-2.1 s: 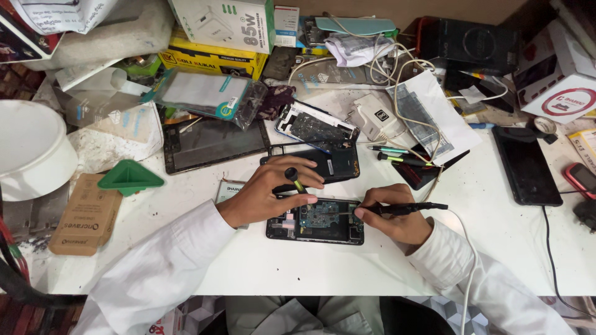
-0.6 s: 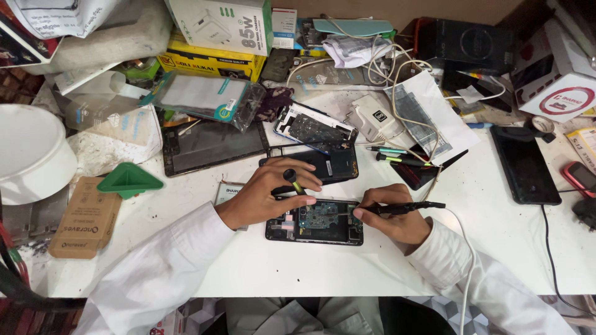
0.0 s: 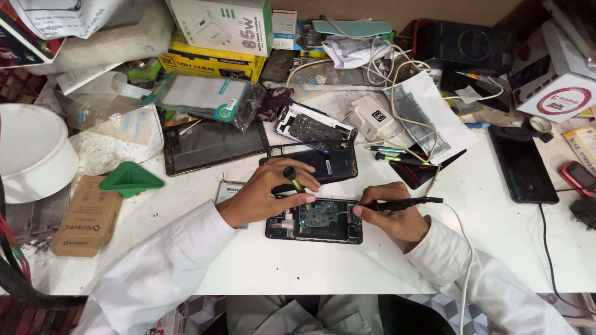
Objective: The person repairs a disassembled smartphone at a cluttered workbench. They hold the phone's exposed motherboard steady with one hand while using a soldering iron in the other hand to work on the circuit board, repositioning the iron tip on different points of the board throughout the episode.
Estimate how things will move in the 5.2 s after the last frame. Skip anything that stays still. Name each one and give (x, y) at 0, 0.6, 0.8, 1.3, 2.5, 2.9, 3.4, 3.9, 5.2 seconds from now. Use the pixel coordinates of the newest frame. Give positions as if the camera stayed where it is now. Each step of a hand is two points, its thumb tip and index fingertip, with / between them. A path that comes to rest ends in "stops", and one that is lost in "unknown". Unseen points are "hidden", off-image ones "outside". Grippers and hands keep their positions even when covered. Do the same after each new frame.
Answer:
black soldering iron with white cord: (391, 206) (390, 202) (389, 204) (391, 202) (385, 205) (386, 207) (385, 212) (385, 221) (385, 218)
right hand: (357, 210)/(368, 211) (354, 210)/(366, 212) (356, 211)/(364, 212) (356, 209)/(360, 212) (351, 211)/(358, 211) (353, 214)/(357, 213) (353, 217)/(354, 212) (352, 223)/(354, 218) (352, 219)/(356, 218)

